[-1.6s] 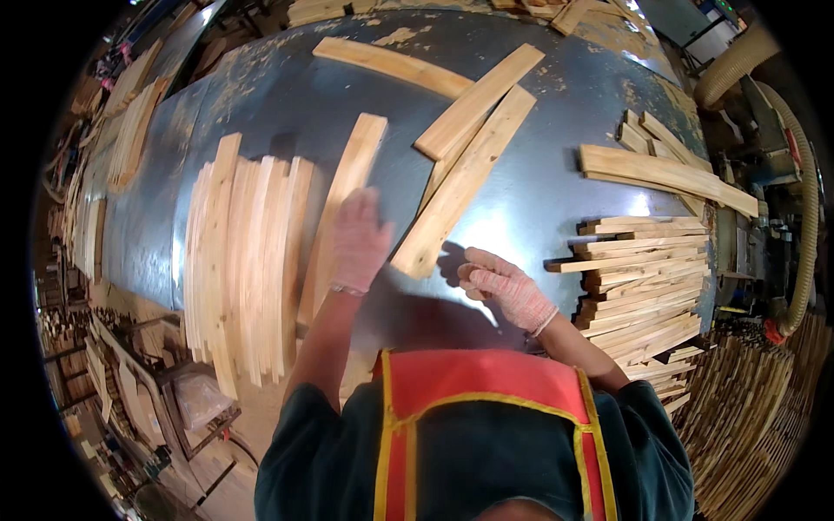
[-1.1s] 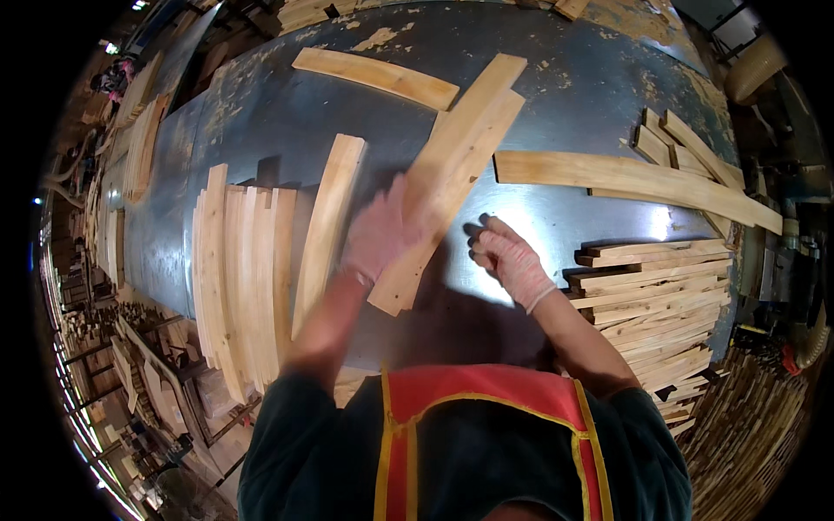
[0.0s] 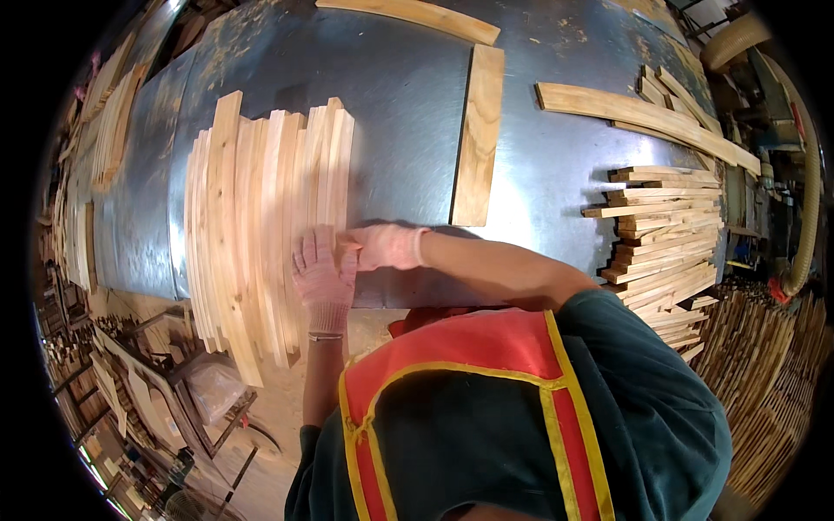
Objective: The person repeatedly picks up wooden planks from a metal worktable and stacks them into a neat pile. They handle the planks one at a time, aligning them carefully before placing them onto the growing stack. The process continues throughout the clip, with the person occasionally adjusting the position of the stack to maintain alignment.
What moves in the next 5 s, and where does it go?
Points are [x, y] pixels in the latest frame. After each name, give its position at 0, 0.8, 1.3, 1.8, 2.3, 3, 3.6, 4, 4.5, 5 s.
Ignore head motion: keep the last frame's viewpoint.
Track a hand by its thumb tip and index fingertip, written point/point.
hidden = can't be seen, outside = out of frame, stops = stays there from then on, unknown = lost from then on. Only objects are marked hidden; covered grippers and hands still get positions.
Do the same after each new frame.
wooden plank with dark grain: [478, 135] [464, 123] [327, 154] [429, 115] [679, 160] [672, 165] [672, 165] [672, 165] hidden hidden
long yellowish wooden plank: [648, 116] [631, 99] [439, 153] [348, 198] hidden hidden hidden hidden hidden hidden
light wooden plank: hidden hidden [640, 105] [640, 105] [640, 105] [543, 43] [387, 161] [387, 165] hidden hidden
flat wooden plank: hidden hidden hidden hidden [733, 151] [733, 151] [569, 99] [555, 123] [393, 151] [377, 196]
wooden plank with dark knots: hidden hidden hidden hidden hidden [615, 105] [615, 105] [615, 105] [562, 100] [556, 160]
left hand: [348, 255]/[317, 228] [454, 185]/[464, 168] [352, 239]/[354, 208] [401, 234]/[404, 199] [621, 159]/[622, 140] [485, 97]/[480, 48] [370, 246]/[355, 210] [485, 167]/[476, 151] [369, 241]/[349, 219] [502, 190]/[486, 175]
right hand: [362, 262]/[349, 255] [601, 104]/[585, 70] [430, 92]/[437, 109] [419, 200]/[416, 185] [605, 238]/[596, 208] [628, 223]/[622, 195] [547, 184]/[564, 150] [519, 204]/[525, 170] [626, 123]/[624, 87] [615, 195]/[577, 198]

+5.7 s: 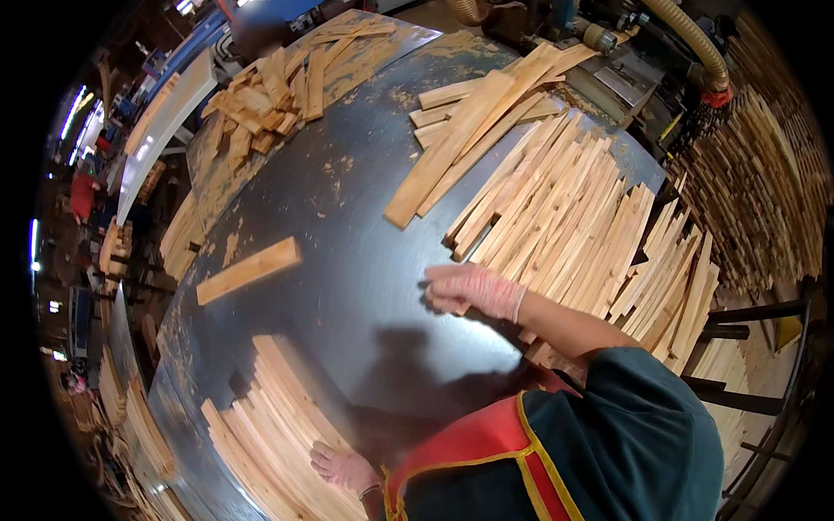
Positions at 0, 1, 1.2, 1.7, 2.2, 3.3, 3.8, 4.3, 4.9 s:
tan wooden plank: [448, 147] [363, 264] [323, 363] [313, 409] hidden hidden hidden hidden hidden
rough-edged wooden plank: [512, 91] [439, 162] [448, 205] [497, 243] [628, 245] [630, 262] [635, 251] stops
streaked wooden plank: hidden [514, 90] [514, 90] [514, 90] [514, 90] [543, 189] [617, 256] [626, 248] [622, 256]
yellowish wooden plank: hidden hidden hidden hidden [503, 109] [503, 109] [503, 109] [471, 101] [610, 227]
left hand: [344, 446]/[313, 438] [379, 348]/[369, 326] [362, 429]/[339, 411] [441, 375]/[412, 339] [597, 327]/[581, 280] [534, 243]/[538, 245] [589, 254]/[573, 219] [457, 167]/[433, 148] [599, 286]/[578, 260]
right hand: [436, 281]/[441, 286] [452, 159]/[435, 168] [466, 173]/[422, 192] [492, 241]/[488, 234] [607, 264]/[633, 254] [612, 273]/[627, 256] [615, 255]/[637, 252] [613, 268]/[638, 270] [621, 255]/[640, 256]

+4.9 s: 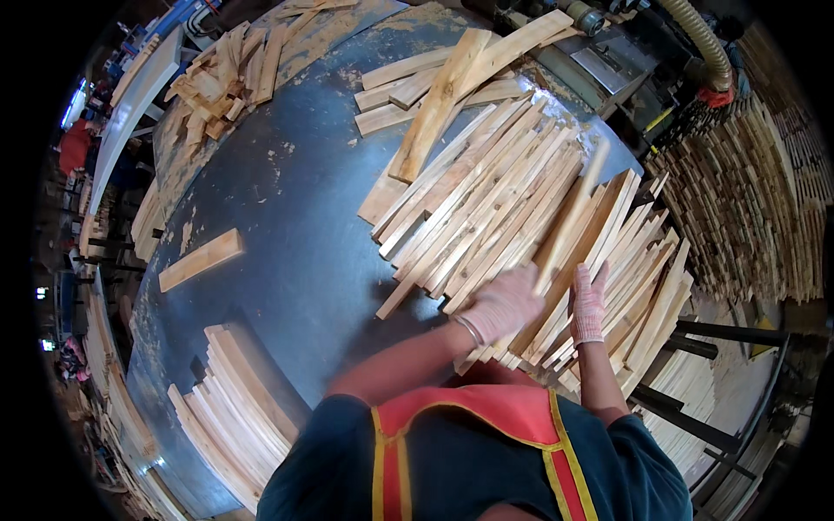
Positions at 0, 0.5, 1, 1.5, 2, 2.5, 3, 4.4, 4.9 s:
yellowish wooden plank: [563, 234] [564, 265] hidden hidden hidden hidden hidden hidden hidden
knotty brown wooden plank: [439, 104] [418, 96] [565, 251] [560, 253] [560, 253] [560, 253] [560, 253] hidden hidden
reddish wooden plank: hidden [543, 32] [543, 32] [463, 71] [444, 115] [412, 154] [363, 287] [299, 338] [263, 395]
left hand: [540, 301]/[523, 266] [404, 158]/[382, 134] [532, 305]/[526, 278] [424, 130]/[391, 94] [386, 156]/[392, 141] [439, 193]/[407, 167] [350, 345]/[368, 324] [320, 370]/[314, 362] [250, 417]/[226, 408]
right hand: [574, 266]/[600, 265] [563, 279]/[606, 267] [564, 276]/[607, 264] [551, 284]/[602, 264] [549, 287]/[600, 266] [561, 265]/[604, 247] [556, 263]/[601, 242] [418, 361]/[421, 309] [413, 316]/[420, 278]

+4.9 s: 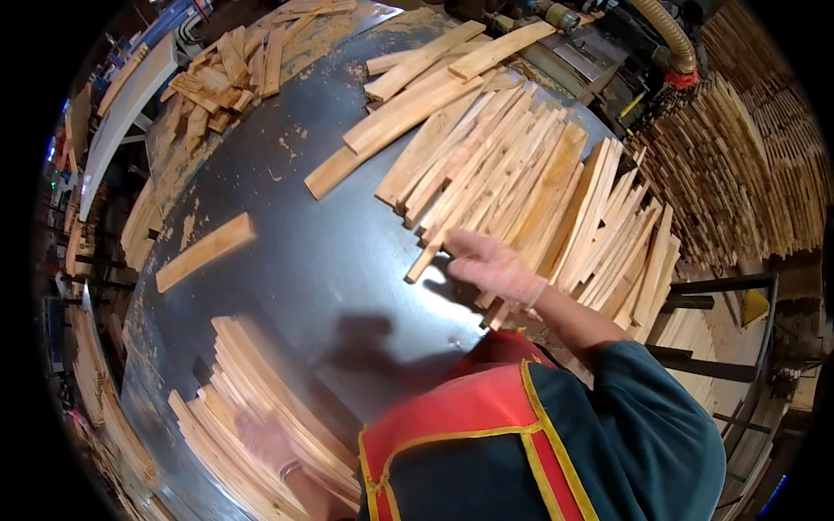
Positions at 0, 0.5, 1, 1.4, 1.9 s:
long wooden plank: [358, 154] [394, 131] [373, 189] [339, 305] [259, 376]
orange-tinted wooden plank: [412, 109] [405, 106] [397, 170] [347, 316] [290, 390]
left hand: [268, 417]/[241, 409] [364, 176]/[345, 130] [353, 231]/[372, 243] [364, 402]/[337, 385] [328, 416]/[305, 407]
right hand: [448, 268]/[447, 238] [512, 162]/[510, 142] [456, 206]/[448, 204] [352, 312]/[347, 309] [350, 317]/[337, 297]

